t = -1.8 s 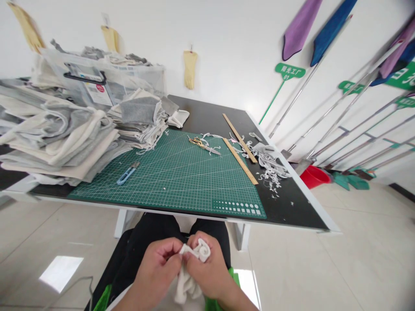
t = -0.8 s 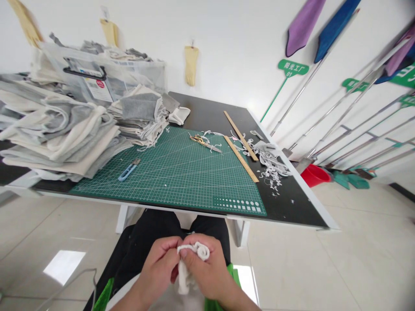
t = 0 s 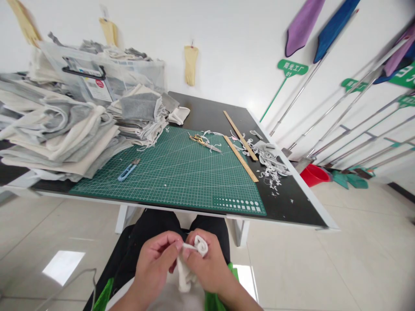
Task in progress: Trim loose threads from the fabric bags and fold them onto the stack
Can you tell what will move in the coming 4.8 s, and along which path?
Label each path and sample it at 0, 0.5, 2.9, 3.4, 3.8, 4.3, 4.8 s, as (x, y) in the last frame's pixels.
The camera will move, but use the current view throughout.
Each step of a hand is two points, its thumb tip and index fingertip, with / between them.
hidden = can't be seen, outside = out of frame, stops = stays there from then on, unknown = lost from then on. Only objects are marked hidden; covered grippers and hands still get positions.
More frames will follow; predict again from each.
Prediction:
cream and grey fabric bag: (185, 275) (185, 272) hidden (192, 255) (191, 258) (190, 261) (188, 263)
blue thread snips: (128, 169) (128, 169) (127, 180) (151, 210) (175, 239) (172, 239) (171, 241)
left hand: (182, 238)/(181, 252) (179, 236)/(183, 238) (131, 185)/(135, 182) unknown

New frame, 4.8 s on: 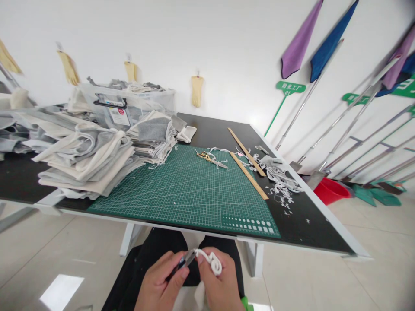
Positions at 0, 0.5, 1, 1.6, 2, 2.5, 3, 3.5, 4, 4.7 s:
cream and grey fabric bag: (199, 292) (198, 295) (198, 296) (195, 298) (190, 301) (179, 286) (177, 283) (183, 289) (184, 298) (179, 309)
blue thread snips: (182, 263) (181, 262) (180, 264) (170, 256) (172, 270) (120, 282) outside (125, 273) (153, 303) (165, 276)
left hand: (186, 270)/(193, 254) (184, 268)/(190, 259) (184, 269)/(190, 258) (168, 261)/(177, 259) (183, 268)/(185, 263) (144, 264)/(141, 270) (135, 277)/(134, 282) (143, 257)/(144, 262) (172, 290)/(170, 270) (179, 271)/(177, 280)
right hand: (198, 252)/(195, 266) (197, 253)/(194, 270) (195, 255)/(194, 272) (194, 257)/(194, 273) (184, 268)/(188, 286) (195, 262)/(193, 270) (210, 254)/(205, 250) (206, 253)/(198, 263) (190, 265)/(186, 289) (183, 283)/(179, 280)

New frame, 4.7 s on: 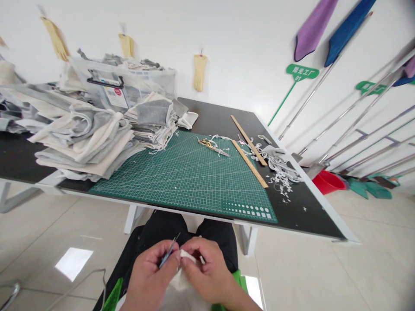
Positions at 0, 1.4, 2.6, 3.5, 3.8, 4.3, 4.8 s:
cream and grey fabric bag: (181, 281) (187, 275) (184, 279) stops
left hand: (181, 249)/(179, 257) (183, 263)/(184, 271) (181, 262)/(187, 261) (180, 262)/(180, 275) (176, 256)/(178, 265) (178, 264)/(177, 270) (177, 265)/(178, 275)
right hand: (184, 259)/(181, 257) (197, 247)/(192, 255) (190, 251)/(186, 263) (188, 253)/(186, 267) (188, 252)/(185, 265) stops

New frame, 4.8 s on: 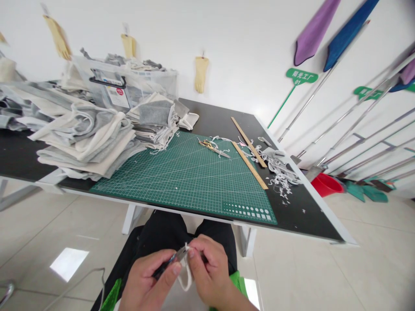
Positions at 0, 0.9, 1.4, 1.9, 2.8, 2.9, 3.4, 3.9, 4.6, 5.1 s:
cream and grey fabric bag: (184, 278) (180, 279) (183, 273) (185, 279) (181, 277) (181, 276) (184, 268) (185, 271) (215, 270) (228, 273)
blue thread snips: (172, 259) (155, 253) (159, 270) (169, 266) (148, 205) (147, 200) (147, 169) (147, 165) (143, 171) (143, 171)
left hand: (179, 265)/(179, 275) (159, 257)/(164, 256) (173, 259)/(169, 271) (178, 253)/(168, 232) unknown
right hand: (191, 250)/(188, 261) (191, 252)/(187, 264) (190, 248)/(185, 254) (190, 245)/(184, 249) (194, 245)/(188, 245) (193, 245)/(187, 244) (194, 243)/(189, 241) (197, 243)/(191, 240) (243, 216)/(238, 220) (262, 224)/(255, 223)

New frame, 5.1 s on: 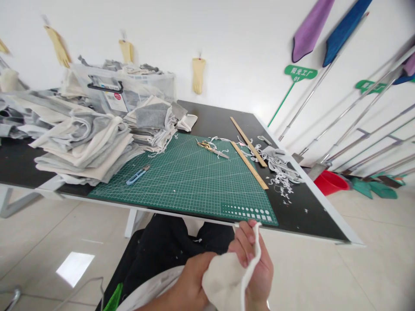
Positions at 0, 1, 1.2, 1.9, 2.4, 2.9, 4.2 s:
cream and grey fabric bag: (226, 278) (180, 273) (186, 276) (185, 268) (184, 274) (187, 282) (181, 288)
left hand: (213, 274)/(216, 263) (160, 274)/(170, 259) (175, 275)/(184, 260) (181, 269)/(185, 257) (169, 261)/(171, 258) (173, 261)/(169, 244) (181, 270)/(170, 297)
right hand: (259, 227)/(252, 226) (197, 287)/(186, 261) (191, 280)/(177, 255) (183, 288)/(186, 259) (197, 251)/(195, 266) (199, 260)/(186, 274) (173, 300)/(176, 274)

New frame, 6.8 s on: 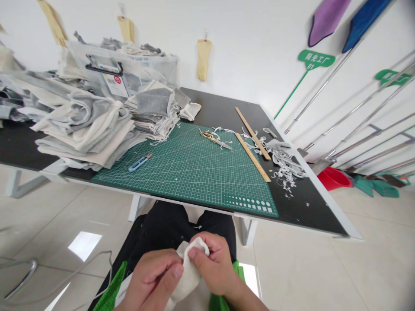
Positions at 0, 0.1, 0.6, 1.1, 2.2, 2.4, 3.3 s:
cream and grey fabric bag: (187, 276) (185, 279) (184, 280) (184, 281) (183, 279) (178, 276) (181, 267)
left hand: (182, 266)/(178, 287) (177, 254)/(180, 264) (180, 252)/(181, 262) (180, 254)/(180, 263) (176, 253)/(178, 253) (161, 212)/(160, 204) (144, 164)/(134, 167)
right hand: (188, 250)/(189, 257) (189, 250)/(190, 257) (183, 255)/(189, 264) (184, 253)/(189, 264) (188, 246)/(188, 254) (188, 245)/(190, 253) (192, 240)/(192, 249)

